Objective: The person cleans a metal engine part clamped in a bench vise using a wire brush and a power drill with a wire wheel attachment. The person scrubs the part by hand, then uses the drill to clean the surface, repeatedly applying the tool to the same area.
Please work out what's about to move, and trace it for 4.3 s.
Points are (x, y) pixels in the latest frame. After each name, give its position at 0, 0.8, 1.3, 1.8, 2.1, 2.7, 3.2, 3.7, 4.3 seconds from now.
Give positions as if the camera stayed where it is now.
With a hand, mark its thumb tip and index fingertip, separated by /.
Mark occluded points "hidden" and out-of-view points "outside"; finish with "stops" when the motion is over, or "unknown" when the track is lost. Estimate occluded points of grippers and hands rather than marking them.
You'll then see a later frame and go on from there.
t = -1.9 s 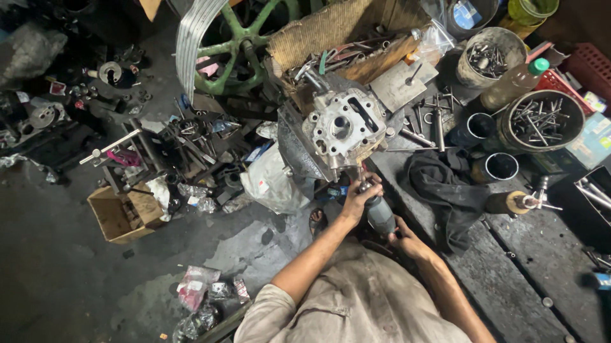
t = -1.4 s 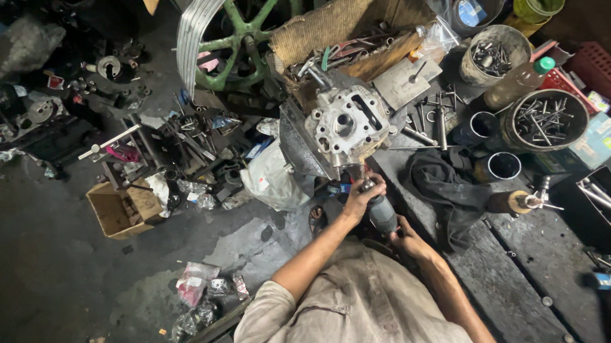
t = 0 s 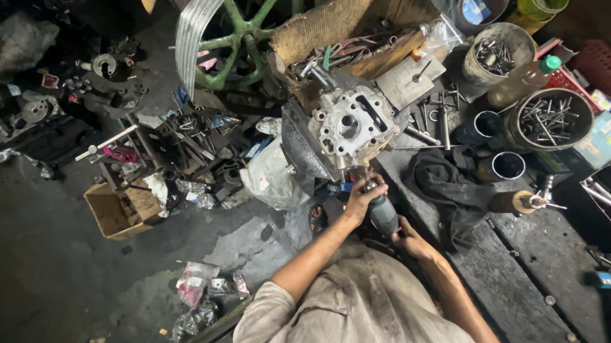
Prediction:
right hand: (391, 235)/(389, 216) (391, 235)/(388, 218) (390, 235)/(388, 217) (403, 218)/(388, 230) (398, 219)/(386, 228) (395, 219)/(383, 217) (389, 228)/(384, 217) stops

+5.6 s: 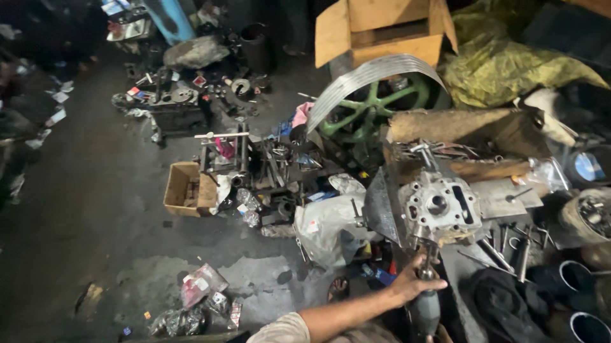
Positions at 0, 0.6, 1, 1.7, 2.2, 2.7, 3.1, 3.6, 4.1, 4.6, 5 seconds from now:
grey power drill: (427, 309) (436, 309) (411, 289) (403, 286) (406, 289) (413, 302) (415, 306) (417, 302) (424, 306) (427, 311) (427, 315)
left hand: (444, 285)/(436, 262) (453, 292)/(447, 272) (431, 267)/(426, 252) (407, 256)/(410, 245) (412, 263)/(418, 253) (427, 274)/(429, 264) (433, 281)/(433, 273) (438, 276)/(437, 266) (446, 281)/(442, 269) (447, 290)/(441, 272) (445, 300)/(439, 295)
right hand: (413, 315)/(415, 300) (409, 308)/(414, 294) (410, 309)/(416, 291) (402, 317)/(410, 297) (403, 320)/(411, 297) (409, 331)/(414, 310) (411, 338)/(415, 314) (416, 331)/(419, 313) (422, 334)/(423, 317) (427, 340)/(428, 323) outside/(420, 332)

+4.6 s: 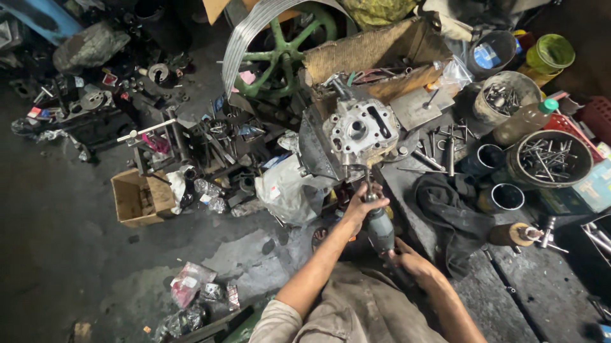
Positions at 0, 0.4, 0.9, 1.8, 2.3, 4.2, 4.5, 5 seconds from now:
left hand: (386, 204)/(380, 190) (388, 214)/(384, 211) (389, 216)/(385, 210) (387, 217)/(383, 211) (387, 218)/(384, 210) (428, 244)/(428, 240) (387, 213)/(387, 207) (390, 202)/(384, 197)
right hand: (387, 253)/(389, 239) (388, 257)/(381, 249) (390, 257)/(382, 254) (388, 255)/(384, 251) (388, 256)/(384, 253) (383, 259)/(381, 256) (388, 254)/(387, 248) (389, 242)/(390, 234)

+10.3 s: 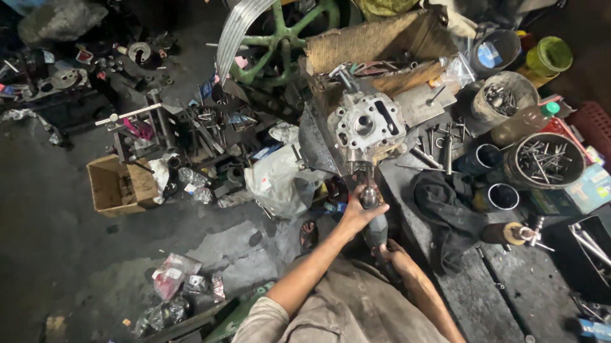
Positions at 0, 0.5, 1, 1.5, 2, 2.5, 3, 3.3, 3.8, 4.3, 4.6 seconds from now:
grey power drill: (375, 229) (378, 228) (379, 228) (382, 229) (383, 228) (382, 225) (389, 225) (385, 220) (377, 221) stops
left hand: (387, 207)/(376, 187) (389, 208)/(378, 187) (391, 210)/(383, 190) (394, 210)/(386, 190) (396, 213)/(391, 193) (395, 212)/(391, 191) (395, 214)/(393, 194) (391, 207)/(391, 187) (387, 205)/(386, 186) stops
right hand: (380, 245)/(376, 240) (381, 244)/(376, 242) (383, 245)/(378, 241) (384, 245)/(381, 236) (383, 243)/(379, 235) (383, 240)/(380, 226) (377, 231)/(376, 218) (374, 228)/(374, 216) (376, 237)/(377, 223) (377, 236)/(374, 228) (380, 237)/(380, 229)

